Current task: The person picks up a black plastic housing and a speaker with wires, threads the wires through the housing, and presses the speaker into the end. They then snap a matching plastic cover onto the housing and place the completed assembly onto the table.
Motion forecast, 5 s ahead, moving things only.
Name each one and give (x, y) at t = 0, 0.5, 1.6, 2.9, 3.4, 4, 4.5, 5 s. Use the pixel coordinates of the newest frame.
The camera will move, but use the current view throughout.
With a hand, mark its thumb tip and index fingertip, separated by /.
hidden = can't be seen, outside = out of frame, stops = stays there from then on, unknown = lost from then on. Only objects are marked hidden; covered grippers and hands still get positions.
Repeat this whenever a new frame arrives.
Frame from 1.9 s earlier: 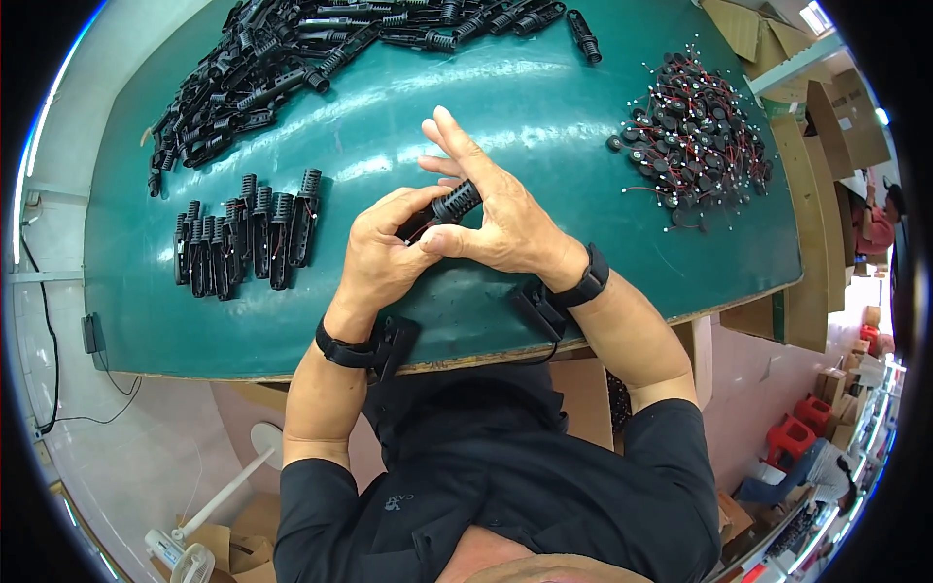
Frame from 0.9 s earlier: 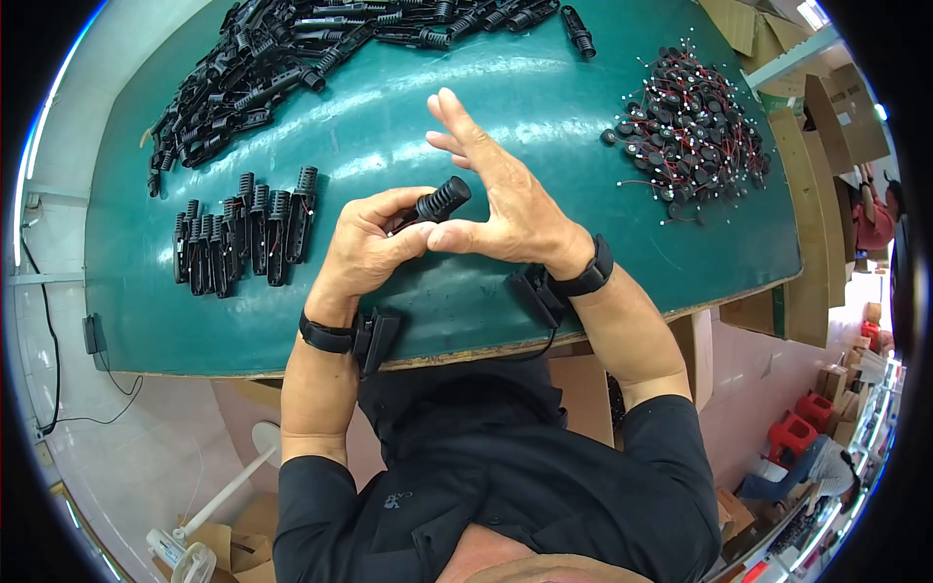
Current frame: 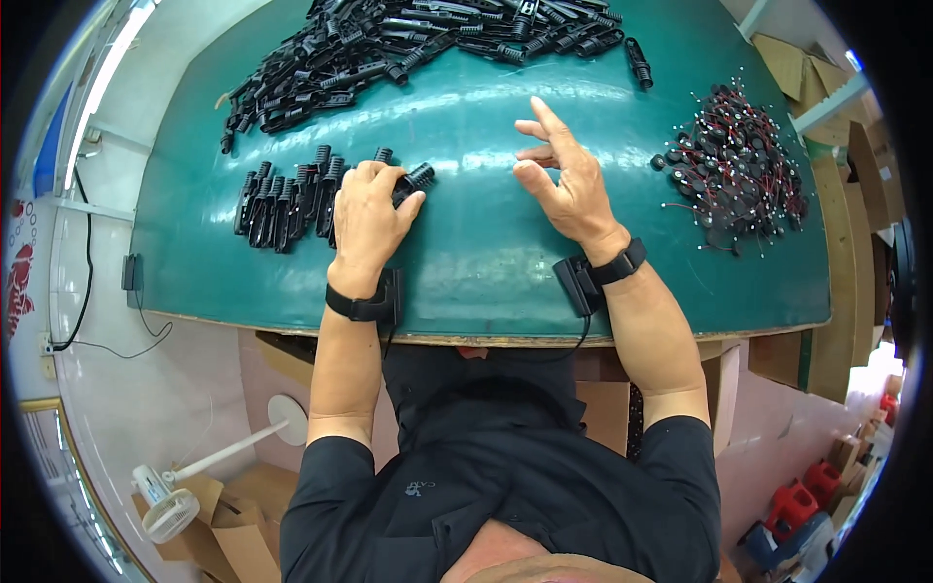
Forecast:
black ribbed plastic housing: (407, 184) (383, 180) (359, 197) stops
black ribbed plastic housing: (639, 63) (639, 63) (589, 56) (447, 166) (465, 163) (457, 162) (463, 161) (464, 156)
round black speaker with red wires: (657, 162) (657, 162) hidden (570, 114) (572, 119) (571, 145) hidden hidden
left hand: (415, 195)/(401, 168) (385, 204)/(366, 185) (466, 185)/(460, 143) (449, 173)/(461, 151) (460, 158)/(474, 146) (472, 184)/(466, 146) (477, 176)/(473, 141) (484, 171)/(480, 136)
right hand: (508, 170)/(534, 99) (512, 161)/(521, 134) (605, 89)/(606, 82) (566, 114)/(556, 92) (567, 120)/(560, 91) (556, 140)/(560, 107) (550, 154)/(553, 127) (529, 188)/(520, 165)

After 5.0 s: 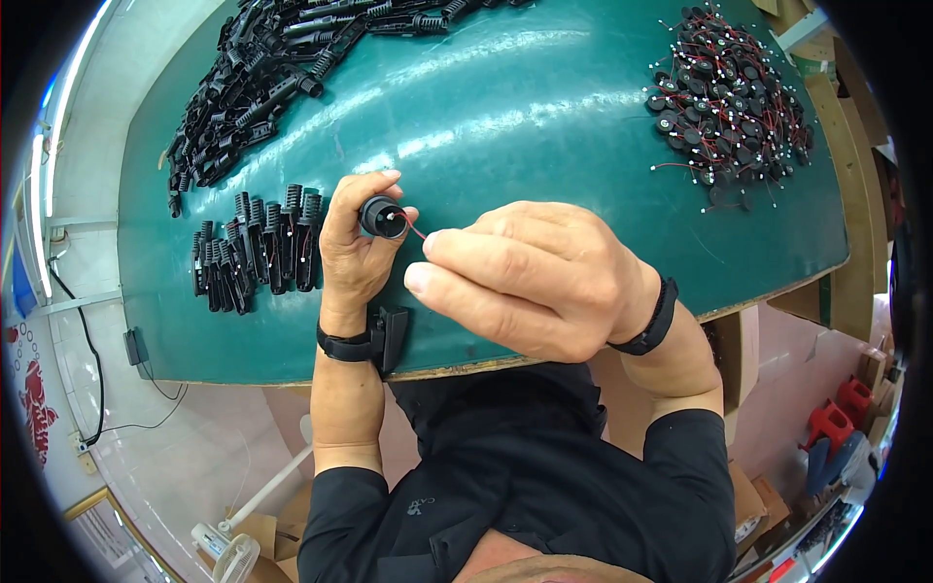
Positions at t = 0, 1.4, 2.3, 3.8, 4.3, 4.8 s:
round black speaker with red wires: hidden (424, 212) (425, 201) (423, 197) (400, 177) (395, 181)
left hand: (420, 215)/(397, 176) (415, 239)/(381, 196) (411, 251)/(386, 207) (408, 251)/(389, 203) (398, 237)/(374, 192) (390, 239)/(370, 194)
right hand: (460, 284)/(431, 271) (430, 231)/(408, 196) (433, 217)/(422, 187) (421, 211)/(408, 179) (421, 229)/(386, 157) (423, 229)/(374, 167)

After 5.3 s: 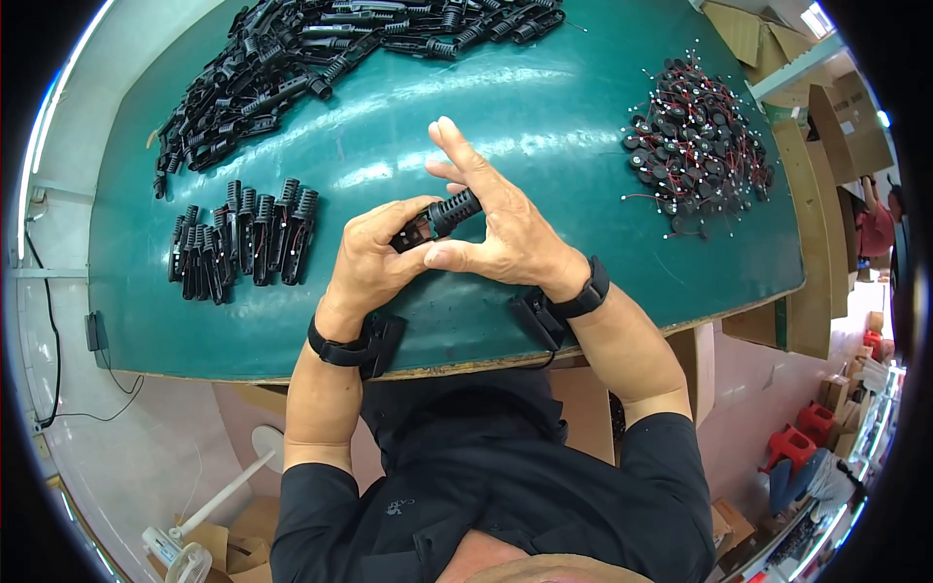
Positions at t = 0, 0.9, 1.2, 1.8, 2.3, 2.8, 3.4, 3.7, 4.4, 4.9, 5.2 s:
black ribbed plastic housing: (436, 220) (440, 230) (430, 226) (433, 225) (433, 228) (349, 201) (314, 203) (307, 197) (300, 216) stops
round black speaker with red wires: hidden hidden hidden (476, 212) (432, 199) (390, 187) hidden hidden hidden hidden hidden
black ribbed plastic housing: hidden hidden hidden hidden hidden hidden hidden (410, 55) (387, 100) (410, 253) (362, 254)
left hand: (445, 245)/(439, 201) (444, 256)/(436, 215) (439, 259)/(432, 217) (465, 268)/(457, 219) (466, 268)/(459, 225) (383, 238)/(360, 205) (329, 236)/(303, 195) (306, 232)/(279, 192) (355, 229)/(337, 175) (425, 259)/(420, 216) (389, 256)/(380, 215)
right hand: (428, 266)/(451, 121) (416, 277)/(445, 125) (409, 288)/(441, 123) (441, 288)/(487, 118) (439, 295)/(473, 126) (452, 292)/(496, 132) (493, 197)/(513, 139) (474, 157)/(486, 112) (429, 114)/(423, 86) (630, 157)/(636, 134) (621, 157)/(621, 142)

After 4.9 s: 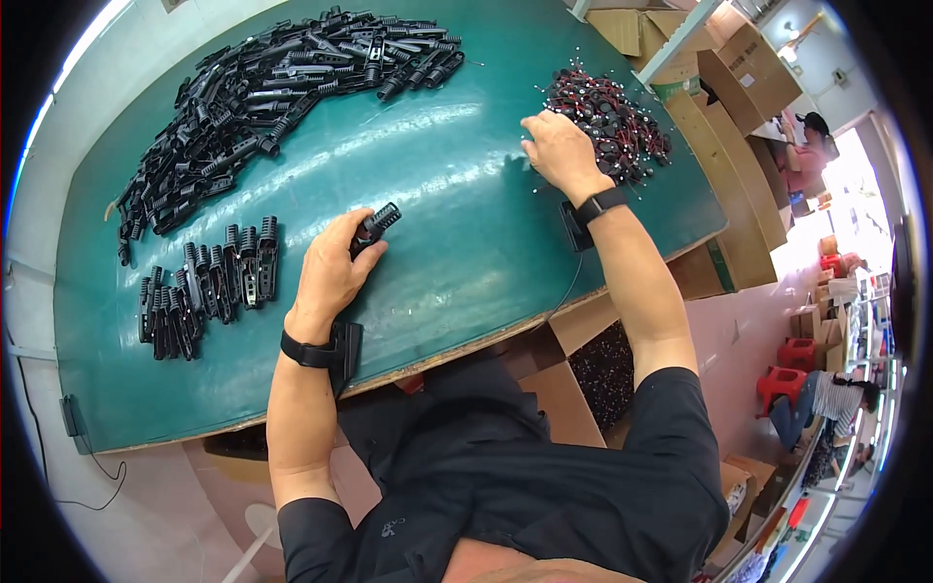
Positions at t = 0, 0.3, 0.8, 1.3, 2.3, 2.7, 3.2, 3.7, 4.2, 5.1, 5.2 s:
black ribbed plastic housing: (372, 229) (335, 237) (311, 230) (338, 199) (364, 197) (357, 196) (351, 193) (342, 198) (334, 204) (326, 202) (326, 202)
round black speaker with red wires: hidden hidden (408, 132) (399, 163) (395, 181) (385, 182) (373, 190) (370, 192) (365, 193) (351, 186) (352, 186)
left hand: (382, 247)/(372, 213) (353, 250)/(341, 218) (338, 242)/(323, 215) (356, 219)/(342, 192) (375, 223)/(360, 193) (368, 221)/(353, 191) (360, 225)/(346, 193) (355, 227)/(342, 196) (348, 229)/(337, 193) (341, 225)/(326, 191) (340, 226)/(325, 192)
right hand: (522, 140)/(522, 122) (518, 146)/(515, 135) (414, 139)/(401, 122) (396, 176)/(392, 147) (396, 189)/(390, 164) (387, 192)/(381, 169) (378, 191)/(370, 180) (374, 197)/(361, 179) (364, 202)/(359, 191) (360, 222)/(350, 170) (362, 222)/(351, 167)

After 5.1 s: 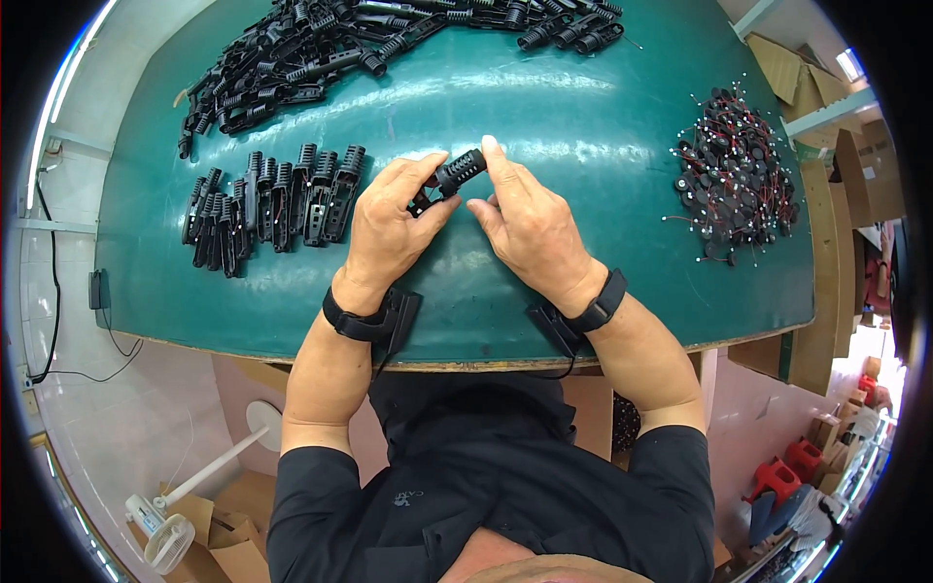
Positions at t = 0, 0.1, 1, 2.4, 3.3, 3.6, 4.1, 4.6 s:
black ribbed plastic housing: (448, 181) (447, 181) (451, 190) (486, 219) (488, 217) (492, 211) (424, 200) (377, 195)
round black speaker with red wires: (480, 159) (481, 159) (479, 172) hidden (519, 201) (492, 192) (447, 179) hidden
left hand: (451, 201)/(446, 154) (450, 202)/(444, 155) (451, 212)/(451, 168) (494, 248)/(499, 194) (503, 254)/(497, 204) (499, 245)/(494, 195) (437, 232)/(420, 190) (394, 206)/(371, 165)
right hand: (478, 206)/(486, 140) (480, 206)/(489, 137) (483, 214)/(486, 151) (459, 258)/(495, 117) (480, 261)/(532, 113) (469, 260)/(511, 111) (503, 256)/(543, 135) (512, 217)/(532, 159)

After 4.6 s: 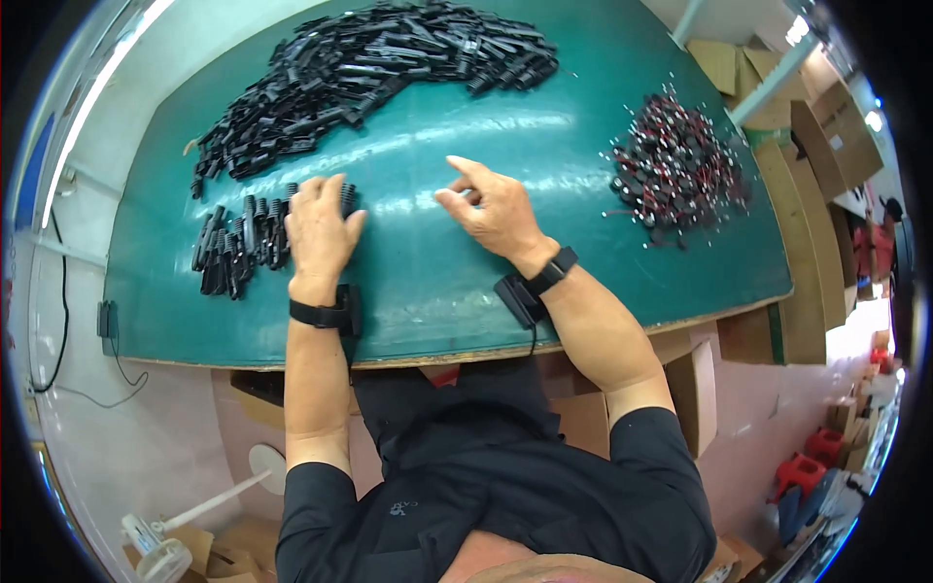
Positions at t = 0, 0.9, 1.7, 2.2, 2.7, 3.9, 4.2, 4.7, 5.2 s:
black ribbed plastic housing: (344, 203) (276, 207) hidden hidden hidden hidden hidden (324, 218) (324, 218)
black ribbed plastic housing: hidden (271, 116) (385, 202) (341, 232) (357, 211) (389, 193) (388, 195) stops
round black speaker with red wires: hidden hidden hidden hidden hidden (648, 236) (634, 247) (510, 214) (495, 188)
left hand: (357, 211)/(339, 180) (334, 218)/(323, 212) (396, 197)/(388, 195) (364, 227)/(363, 221) (377, 221)/(361, 205) (407, 206)/(394, 189) (406, 211)/(393, 194) (402, 213)/(389, 193) (399, 211)/(385, 184)
right hand: (432, 200)/(446, 162) (283, 126)/(274, 109) (455, 217)/(458, 189) unknown

